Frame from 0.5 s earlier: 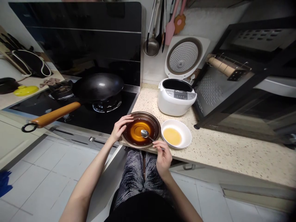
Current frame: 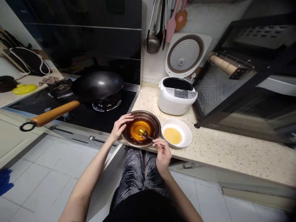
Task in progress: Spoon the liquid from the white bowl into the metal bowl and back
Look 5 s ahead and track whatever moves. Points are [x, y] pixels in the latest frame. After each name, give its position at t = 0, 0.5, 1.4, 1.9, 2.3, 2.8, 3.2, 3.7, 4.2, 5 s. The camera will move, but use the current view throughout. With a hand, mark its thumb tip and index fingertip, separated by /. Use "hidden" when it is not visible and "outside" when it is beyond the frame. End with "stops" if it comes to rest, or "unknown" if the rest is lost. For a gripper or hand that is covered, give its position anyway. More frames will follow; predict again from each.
metal spoon: [149, 137] [150, 136] [174, 135] [180, 136] [177, 135] [175, 137] [170, 135] [153, 137] stops
right hand: [160, 143]/[155, 145] [164, 144]/[159, 146] [191, 147]/[185, 146] [189, 150]/[185, 148] [182, 152]/[177, 149] [177, 150]/[173, 148] [181, 150]/[177, 149] [162, 145]/[157, 146] [161, 142]/[156, 143] [164, 144]/[159, 145]

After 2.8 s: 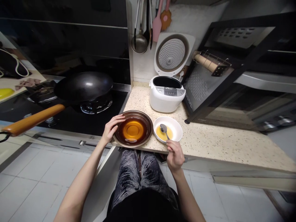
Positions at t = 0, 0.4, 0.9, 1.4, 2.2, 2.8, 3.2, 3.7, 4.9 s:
metal spoon: [166, 134] [161, 133] [145, 136] [143, 135] [144, 135] [161, 131] [169, 133] [165, 133] [144, 136]
right hand: [169, 147]/[165, 145] [172, 146]/[169, 145] [154, 143]/[150, 145] [153, 140]/[149, 142] [156, 142]/[152, 143] [176, 142]/[172, 143] [178, 145]/[174, 145] [166, 150]/[161, 148] [153, 143]/[148, 145]

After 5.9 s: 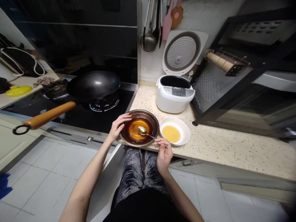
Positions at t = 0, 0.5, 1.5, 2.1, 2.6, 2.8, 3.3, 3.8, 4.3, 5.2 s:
metal spoon: [149, 135] [156, 134] [174, 134] [174, 134] [153, 135] [152, 134] [149, 134] [154, 134] [168, 132] [174, 134]
right hand: [162, 143]/[158, 144] [171, 144]/[166, 144] [178, 149]/[174, 147] [177, 150]/[173, 146] [160, 148]/[155, 146] [158, 144]/[153, 144] [162, 141]/[157, 143] [168, 142]/[163, 143] [184, 144]/[179, 144] [174, 149]/[169, 146]

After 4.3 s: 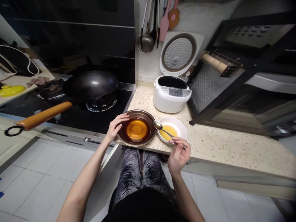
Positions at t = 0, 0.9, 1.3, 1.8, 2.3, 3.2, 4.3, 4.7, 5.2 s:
metal spoon: [166, 131] [171, 133] [173, 133] [152, 135] [148, 135] [148, 135] [173, 132] [174, 134] [175, 134]
right hand: [181, 143]/[176, 143] [171, 149]/[167, 145] [176, 146]/[173, 144] [160, 144]/[155, 145] [157, 140]/[152, 141] [161, 142]/[156, 144] [190, 143]/[185, 143] [187, 140]/[183, 139] [180, 145]/[176, 144]

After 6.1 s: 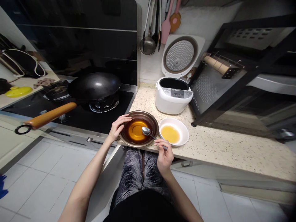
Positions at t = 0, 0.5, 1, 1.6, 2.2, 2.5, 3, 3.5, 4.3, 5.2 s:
metal spoon: [153, 136] [149, 136] [149, 136] [151, 135] [166, 134] [177, 138] [173, 141] [179, 142] [149, 138] [146, 137]
right hand: [161, 145]/[157, 146] [157, 143]/[154, 144] [159, 142]/[155, 143] [162, 141]/[158, 141] [182, 141]/[177, 140] [193, 147]/[187, 145] [174, 150]/[168, 148] [181, 153]/[177, 150] [158, 143]/[155, 144] [157, 142]/[153, 143]

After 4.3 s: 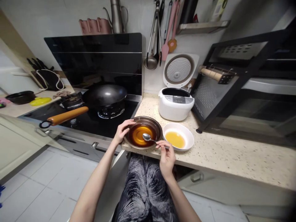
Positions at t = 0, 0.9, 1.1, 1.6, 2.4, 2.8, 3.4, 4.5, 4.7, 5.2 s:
metal spoon: [153, 140] [150, 139] [150, 139] [150, 138] [152, 137] [152, 137] [152, 137] [161, 137] [164, 136] [179, 136]
right hand: [162, 145]/[159, 146] [161, 144]/[157, 145] [161, 144]/[158, 145] [160, 144]/[157, 145] [159, 146]/[155, 148] [159, 145]/[155, 147] [159, 144]/[155, 146] [174, 144]/[170, 146] [177, 143]/[173, 145] [192, 145]/[187, 145]

